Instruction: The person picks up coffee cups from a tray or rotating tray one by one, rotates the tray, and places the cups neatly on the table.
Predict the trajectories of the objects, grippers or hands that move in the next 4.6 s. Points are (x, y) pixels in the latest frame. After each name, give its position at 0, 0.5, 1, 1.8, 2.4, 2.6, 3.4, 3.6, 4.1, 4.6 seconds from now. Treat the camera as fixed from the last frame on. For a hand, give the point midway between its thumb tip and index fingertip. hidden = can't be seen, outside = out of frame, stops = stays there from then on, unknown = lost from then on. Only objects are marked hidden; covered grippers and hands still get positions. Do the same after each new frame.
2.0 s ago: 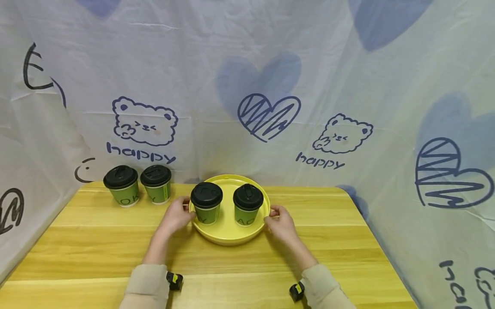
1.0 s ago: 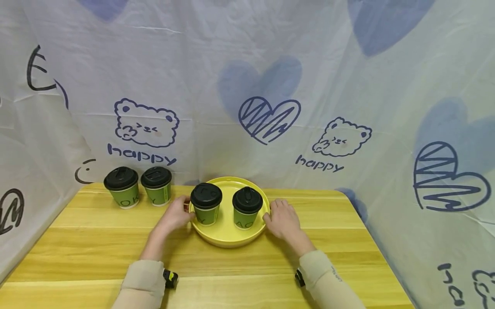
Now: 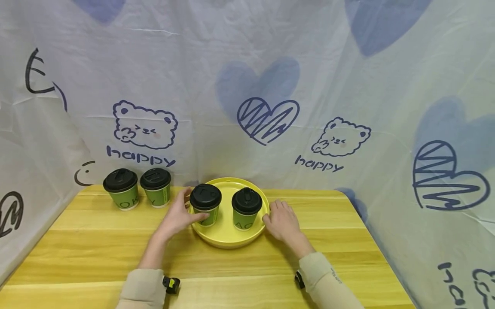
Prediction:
large green coffee cup with black lid: (206, 204) (206, 205) (206, 204) (196, 192) (176, 194) (168, 195) (128, 200) (120, 204) (106, 209) (104, 212)
left hand: (200, 198) (205, 201) (205, 201) (196, 190) (175, 190) (168, 191) (132, 197) (124, 200) (115, 206) (108, 210)

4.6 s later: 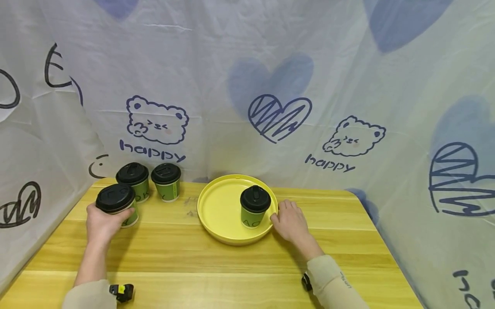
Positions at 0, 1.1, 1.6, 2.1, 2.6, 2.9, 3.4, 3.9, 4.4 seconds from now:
left hand: (120, 203) (117, 195) (131, 185) (161, 183) (193, 191) (201, 204) (203, 207) (202, 205) (203, 201)

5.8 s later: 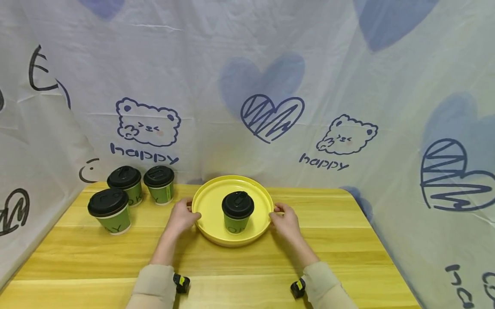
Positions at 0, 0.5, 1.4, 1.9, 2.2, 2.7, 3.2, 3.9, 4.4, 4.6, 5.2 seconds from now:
right hand: (271, 206) (270, 207) (265, 215) (268, 208) (268, 209) (267, 213) (266, 214) (267, 215) (270, 211) (270, 207) (268, 206)

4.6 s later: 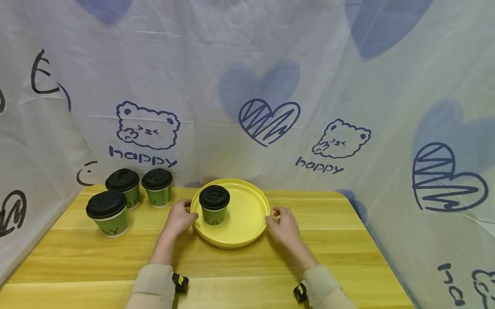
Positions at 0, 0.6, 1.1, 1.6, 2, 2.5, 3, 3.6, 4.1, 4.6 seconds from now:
small green coffee cup with black lid: (214, 205) (214, 205) (214, 205) (214, 205) (214, 205) (213, 204) (214, 205) (209, 198) (198, 194) (180, 200)
left hand: (195, 205) (195, 204) (195, 204) (197, 199) (205, 200) (211, 200) (212, 201) (206, 195) (193, 190) (179, 193)

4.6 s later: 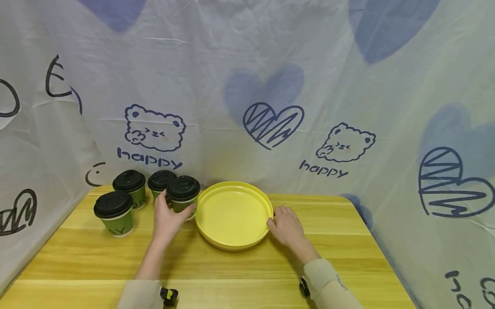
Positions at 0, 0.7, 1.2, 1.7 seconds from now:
small green coffee cup with black lid: (183, 197) (164, 205) (157, 207) (154, 210)
left hand: (183, 194) (166, 204) (159, 205) (154, 206)

